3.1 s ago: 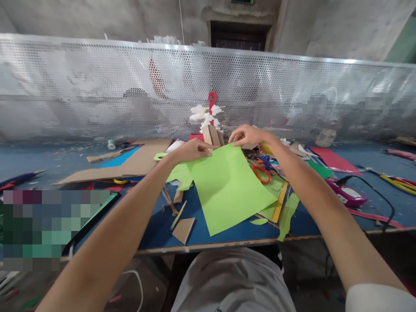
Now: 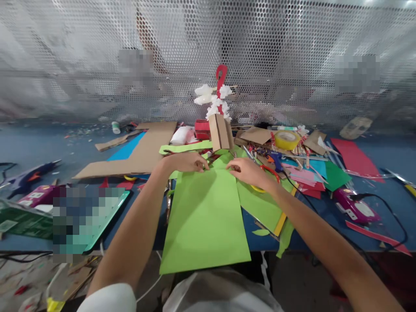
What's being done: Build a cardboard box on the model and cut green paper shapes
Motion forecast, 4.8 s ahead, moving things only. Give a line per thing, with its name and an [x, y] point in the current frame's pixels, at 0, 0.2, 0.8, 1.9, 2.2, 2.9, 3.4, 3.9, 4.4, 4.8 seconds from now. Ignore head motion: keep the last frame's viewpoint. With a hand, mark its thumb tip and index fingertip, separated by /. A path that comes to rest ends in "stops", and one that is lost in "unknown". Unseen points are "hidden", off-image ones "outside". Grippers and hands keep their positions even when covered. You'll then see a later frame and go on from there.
large green paper sheet: [205, 217] [204, 210] [218, 209] [217, 210] [217, 211] [218, 210] [218, 212] stops
pink pen: hidden hidden hidden [235, 161] [235, 161] [235, 161] [246, 151] [246, 168] [245, 162] [254, 154]
small green paper strip: [218, 168] [218, 167] [224, 164] [228, 167] [230, 168] [234, 169] hidden hidden hidden hidden
left hand: [204, 171]/[208, 171] [203, 167]/[208, 169] [210, 166]/[212, 169] [214, 169]/[223, 170] [214, 169]/[229, 170] [217, 169]/[231, 170] [218, 167]/[234, 171] [221, 168]/[232, 172] [218, 168]/[234, 172] [216, 166]/[237, 171]
right hand: [231, 171]/[225, 170] [230, 170]/[226, 169] [238, 167]/[233, 167] [241, 168]/[235, 167] [242, 168]/[236, 165] [249, 164]/[246, 156] [248, 154]/[243, 152] [242, 168]/[238, 166] [248, 162]/[243, 161] [250, 158]/[248, 163]

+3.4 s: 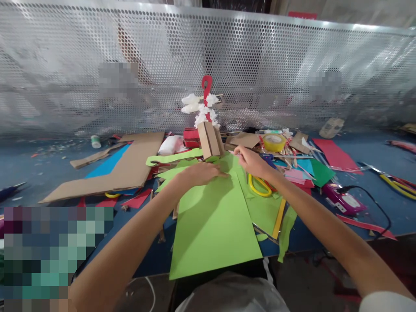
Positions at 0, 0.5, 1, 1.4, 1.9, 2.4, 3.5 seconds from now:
pink pen: [237, 153] [238, 170] [237, 164] [245, 155] [240, 165] stops
right hand: [240, 158]/[234, 157] [234, 172]/[230, 170] [240, 166]/[235, 165] [242, 162]/[240, 167] [234, 174]/[235, 177] [236, 173]/[237, 177] [238, 173]/[240, 176]

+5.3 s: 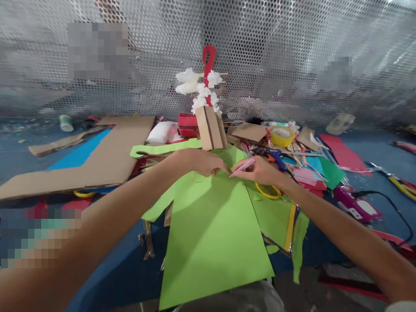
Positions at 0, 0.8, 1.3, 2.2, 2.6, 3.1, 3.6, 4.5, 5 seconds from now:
pink pen: [243, 167] [238, 170] [239, 170] [241, 171] [240, 170] [238, 171] [233, 173] [232, 174] [224, 176]
left hand: [210, 172]/[227, 176] [209, 172]/[224, 177] [209, 171]/[225, 177] [214, 173]/[226, 177] [214, 175]/[226, 177] [214, 175]/[224, 177] [209, 173]/[219, 179] stops
right hand: [233, 174]/[232, 176] [231, 178]/[226, 180] [233, 178]/[227, 179] [233, 178]/[227, 180] [232, 178]/[228, 179] [232, 178]/[225, 178] [228, 179]/[220, 178] [226, 180]/[219, 179] [221, 182]/[209, 179]

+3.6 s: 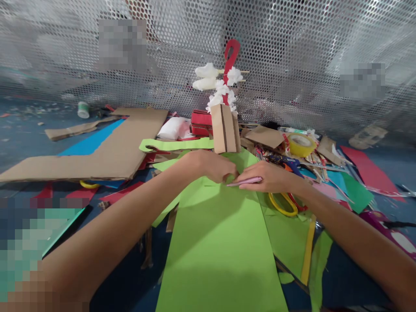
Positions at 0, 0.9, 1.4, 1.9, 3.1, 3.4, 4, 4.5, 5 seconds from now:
large green paper sheet: [220, 243] [220, 243] [221, 243] [222, 244] [219, 237] [219, 235] [219, 237] [218, 238] [225, 235]
pink pen: [247, 181] [245, 182] [236, 183] [237, 184] [251, 166] [251, 165] [260, 163] [253, 164] [253, 162]
left hand: [220, 178]/[230, 184] [218, 178]/[225, 185] [220, 180]/[227, 183] [220, 181]/[234, 180] [218, 178]/[242, 182] [217, 177]/[244, 181] [220, 179]/[245, 178] [217, 183]/[222, 176] [221, 180]/[219, 178]
right hand: [240, 187]/[231, 185] [239, 188]/[230, 185] [232, 189]/[219, 185] [231, 191]/[221, 187] [253, 177]/[247, 177] [253, 177]/[248, 178] [261, 177]/[255, 176] [251, 178]/[247, 176] [248, 176]/[244, 172]

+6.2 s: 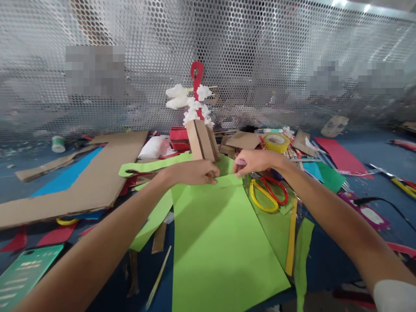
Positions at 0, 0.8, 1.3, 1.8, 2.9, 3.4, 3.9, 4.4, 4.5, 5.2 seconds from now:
large green paper sheet: [220, 240] [220, 241] [221, 241] [224, 241] [230, 240] [234, 240] [229, 244] [234, 244] stops
left hand: [216, 183]/[213, 184] [215, 187]/[207, 184] [215, 187]/[208, 184] [215, 187]/[209, 184] [211, 188]/[224, 178] [212, 188]/[227, 178] [205, 188]/[213, 183] [203, 192]/[212, 183] [202, 192]/[211, 182] [201, 189]/[209, 184]

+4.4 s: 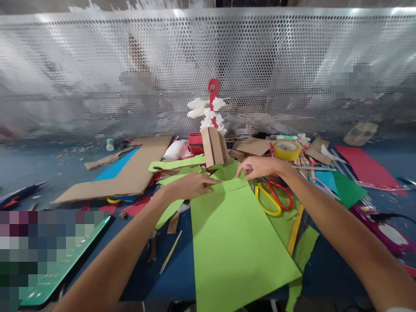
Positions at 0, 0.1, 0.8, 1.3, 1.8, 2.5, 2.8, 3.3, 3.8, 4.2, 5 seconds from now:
pink pen: [247, 167] [249, 166] [250, 165] [246, 169] [245, 170] [244, 169] [246, 168] [249, 159] [235, 175] [231, 180] [226, 183]
left hand: [211, 190]/[221, 183] [211, 190]/[219, 182] [209, 187]/[218, 184] [206, 187]/[215, 185] [209, 191]/[229, 191] [217, 188]/[235, 186] [214, 186]/[231, 190] [214, 186]/[231, 189] [216, 187]/[226, 191] [216, 188]/[222, 193] [214, 191]/[219, 194]
right hand: [248, 180]/[237, 178] [248, 179]/[238, 177] [247, 178]/[239, 176] [247, 179]/[236, 178] [248, 178]/[237, 179] [249, 178]/[237, 178] [251, 178]/[240, 178] [237, 143]/[235, 168] [227, 188]/[226, 187] [224, 190]/[221, 190] [220, 193]/[216, 192]

